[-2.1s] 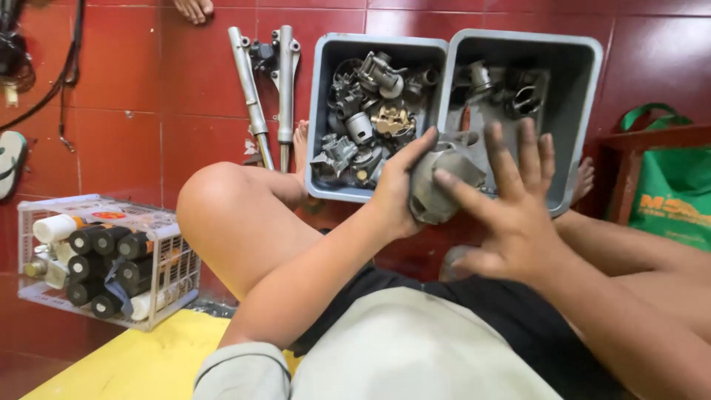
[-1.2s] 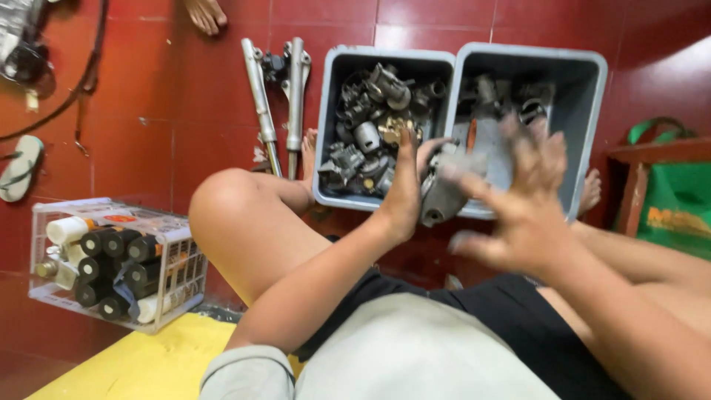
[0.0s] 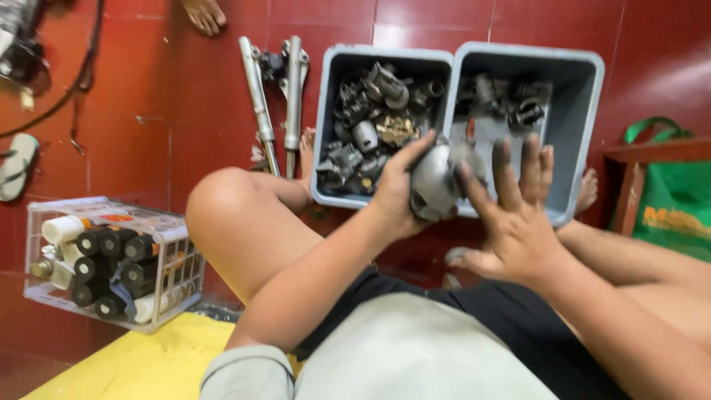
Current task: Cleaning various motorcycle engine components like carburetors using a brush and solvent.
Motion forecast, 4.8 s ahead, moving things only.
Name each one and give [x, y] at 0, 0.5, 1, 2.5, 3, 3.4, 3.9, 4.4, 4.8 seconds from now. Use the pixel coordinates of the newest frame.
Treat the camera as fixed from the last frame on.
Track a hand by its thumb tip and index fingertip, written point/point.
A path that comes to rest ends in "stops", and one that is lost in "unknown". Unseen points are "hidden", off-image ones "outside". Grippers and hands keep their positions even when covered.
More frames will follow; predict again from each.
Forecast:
grey metal carburetor body: [440, 180] [441, 183] [438, 189] [449, 185] [432, 191] [427, 174] [419, 174] [420, 171] [415, 168]
small dark sandpaper piece: [465, 159] [470, 159] [459, 168] [465, 164] [443, 182] [437, 186] [416, 213] [426, 201] [429, 215]
left hand: [433, 132]/[458, 156] [434, 136]/[462, 143] [436, 140]/[462, 153] [442, 143]/[454, 150] [405, 142]/[433, 156] [391, 139]/[426, 146] [382, 120]/[420, 139] [383, 126]/[428, 147] [371, 122]/[424, 127]
right hand: [448, 262]/[461, 169] [439, 273]/[465, 167] [437, 284]/[460, 171] [450, 259]/[465, 157] [419, 275]/[436, 172] [410, 277]/[433, 182] [407, 272]/[421, 202] [409, 257]/[431, 181] [416, 266]/[433, 191]

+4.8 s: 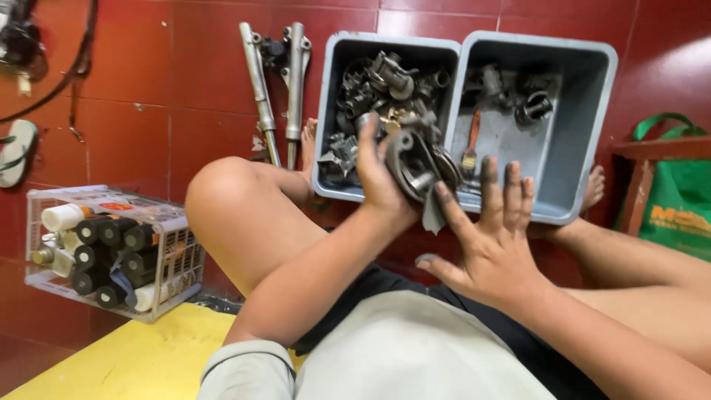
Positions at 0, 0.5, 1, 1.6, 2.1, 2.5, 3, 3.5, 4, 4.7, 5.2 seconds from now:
grey metal carburetor body: [419, 162] [418, 160] [435, 171] [432, 171] [429, 166] [429, 167] [433, 168] [425, 154] [424, 155] [449, 171] [447, 180]
small dark sandpaper piece: [433, 211] [436, 200] [444, 165] [442, 164] [439, 164] [439, 165] [455, 166] [450, 164] [506, 160] [497, 166] [476, 181]
left hand: [374, 115]/[429, 120] [372, 114]/[417, 123] [420, 127]/[430, 126] [416, 123]/[428, 132] [404, 120]/[419, 126] [411, 120]/[420, 128] [410, 120]/[425, 130] [400, 105]/[418, 108] [395, 105]/[420, 123] [435, 141]/[437, 135] [443, 142]/[448, 158]
right hand: [419, 263]/[438, 187] [419, 256]/[441, 176] [425, 251]/[447, 150] [438, 226]/[442, 151] [447, 208]/[438, 154] [457, 180]/[441, 149] [484, 185]/[447, 153] [462, 185]/[447, 159] [512, 162]/[500, 180] [483, 178]/[505, 176] [470, 181]/[479, 194]

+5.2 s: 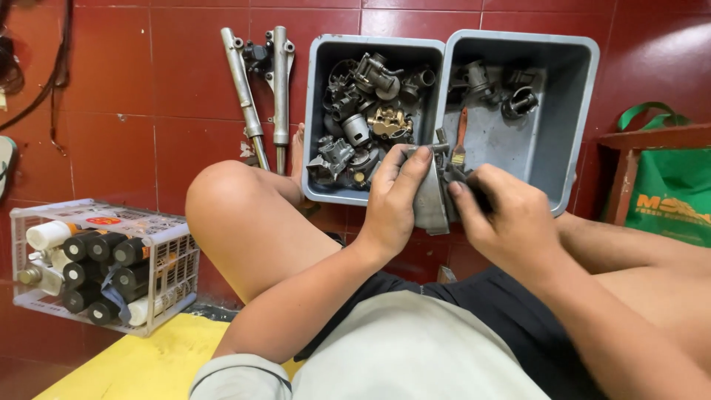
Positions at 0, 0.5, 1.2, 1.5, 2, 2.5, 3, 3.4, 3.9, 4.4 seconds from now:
grey metal carburetor body: [434, 187] [434, 184] [436, 186] [433, 184] [436, 185] [433, 184] [432, 191] [421, 181] stops
small dark sandpaper piece: [464, 184] [460, 193] [460, 196] [462, 195] [461, 196] [456, 192] [456, 198] [505, 177] [496, 185] [454, 212]
left hand: [429, 150]/[435, 164] [429, 147]/[435, 165] [428, 149]/[435, 166] [432, 147]/[440, 164] [431, 151]/[442, 165] [425, 152]/[438, 163] [426, 159]/[436, 171] [390, 141]/[410, 144] [384, 138]/[424, 148] [385, 129]/[441, 154]
right hand: [458, 185]/[468, 198] [455, 198]/[471, 212] [458, 196]/[478, 216] [453, 193]/[477, 214] [456, 196]/[477, 216] [454, 191]/[474, 214] [456, 198]/[472, 218] [502, 173]/[514, 183] [491, 189]/[535, 170] [438, 239]/[450, 205]

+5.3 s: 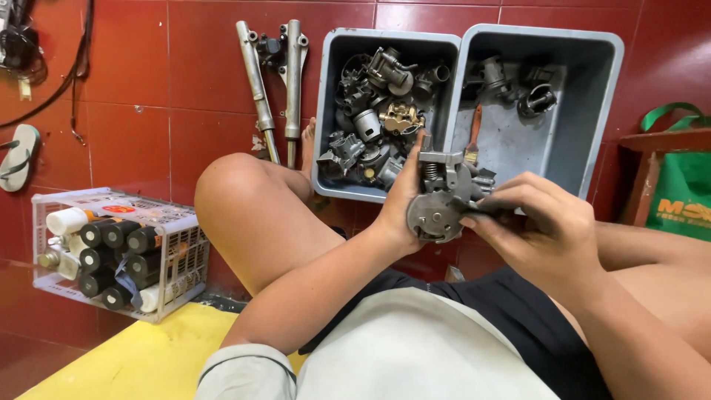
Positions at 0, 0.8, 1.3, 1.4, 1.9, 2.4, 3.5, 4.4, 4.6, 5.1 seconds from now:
grey metal carburetor body: [440, 198] [431, 199] [431, 195] [437, 199] [437, 194] [436, 195] [434, 180] [438, 191] stops
small dark sandpaper piece: [479, 206] [501, 184] [469, 211] [471, 200] [469, 193] [470, 185] [463, 203] [478, 177] [472, 179] [468, 177]
left hand: [424, 129]/[467, 153] [412, 139]/[442, 159] [407, 141]/[433, 160] [417, 144]/[441, 164] [420, 141]/[443, 158] [419, 138]/[440, 156] [420, 127]/[435, 146] [422, 134]/[437, 156] [417, 131]/[435, 150] [424, 133]/[439, 155]
right hand: [463, 220]/[486, 210] [509, 182]/[510, 200] [458, 206]/[471, 228] [461, 200]/[473, 218] [466, 192]/[476, 216] [462, 187]/[473, 212] [455, 199]/[474, 227] [472, 177]/[486, 207] [468, 182]/[485, 211] [464, 181]/[485, 204]

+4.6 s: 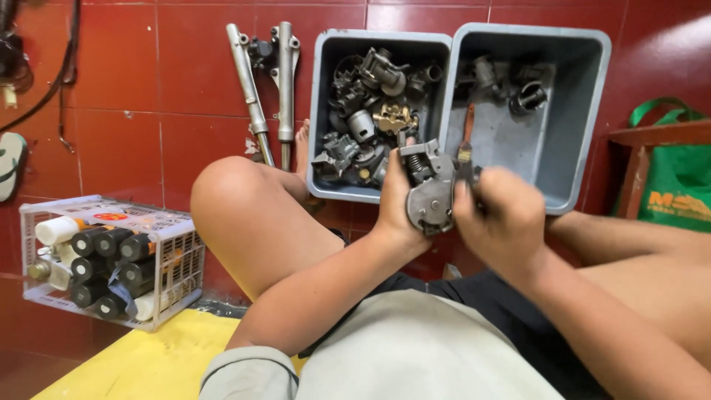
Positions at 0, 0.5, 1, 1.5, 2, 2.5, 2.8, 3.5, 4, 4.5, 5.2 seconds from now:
grey metal carburetor body: [430, 188] [433, 188] [438, 192] [431, 179] [432, 179] [428, 171] [424, 167] [425, 173] [443, 178] [458, 192] [456, 190]
small dark sandpaper piece: [467, 179] [463, 177] [459, 190] [463, 174] [467, 176] [462, 174] [444, 193] [440, 190] [447, 194] [448, 197] [452, 200]
left hand: [411, 133]/[430, 151] [418, 134]/[433, 156] [425, 135]/[447, 158] [396, 138]/[428, 145] [399, 138]/[430, 146] [398, 128]/[428, 137] [391, 128]/[419, 138] [428, 141]/[435, 145] [431, 134]/[446, 151] [465, 148]/[477, 178] [457, 139]/[483, 176]
right hand: [463, 182]/[480, 210] [459, 181]/[480, 203] [462, 195]/[495, 206] [461, 175]/[473, 200] [460, 174]/[474, 203] [454, 171]/[468, 200] [443, 188]/[460, 218] [436, 190]/[458, 221] [446, 197]/[469, 217] [453, 203]/[490, 160] [458, 207]/[497, 115]

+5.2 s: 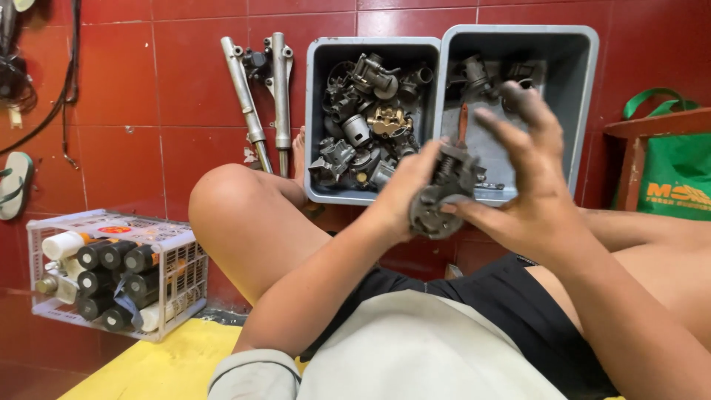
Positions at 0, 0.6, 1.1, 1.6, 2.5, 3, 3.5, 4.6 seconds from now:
grey metal carburetor body: [447, 189] [447, 188] [450, 186] [448, 183] [434, 176] [430, 182] [423, 182] [443, 197]
small dark sandpaper piece: [440, 198] [439, 197] [424, 201] [427, 207] [435, 196] [449, 182] [483, 181] [447, 210]
left hand: [445, 139]/[473, 174] [440, 137]/[471, 167] [446, 136]/[466, 163] [451, 140]/[443, 174] [422, 135]/[439, 157] [426, 130]/[451, 152] [413, 128]/[441, 151] [436, 150]/[457, 174]
right hand: [447, 205]/[478, 114] [446, 203]/[478, 108] [445, 201]/[473, 111] [445, 213]/[426, 193] [450, 217]/[458, 215] [449, 216]/[449, 196] [470, 208]/[487, 149] [449, 214]/[491, 124]

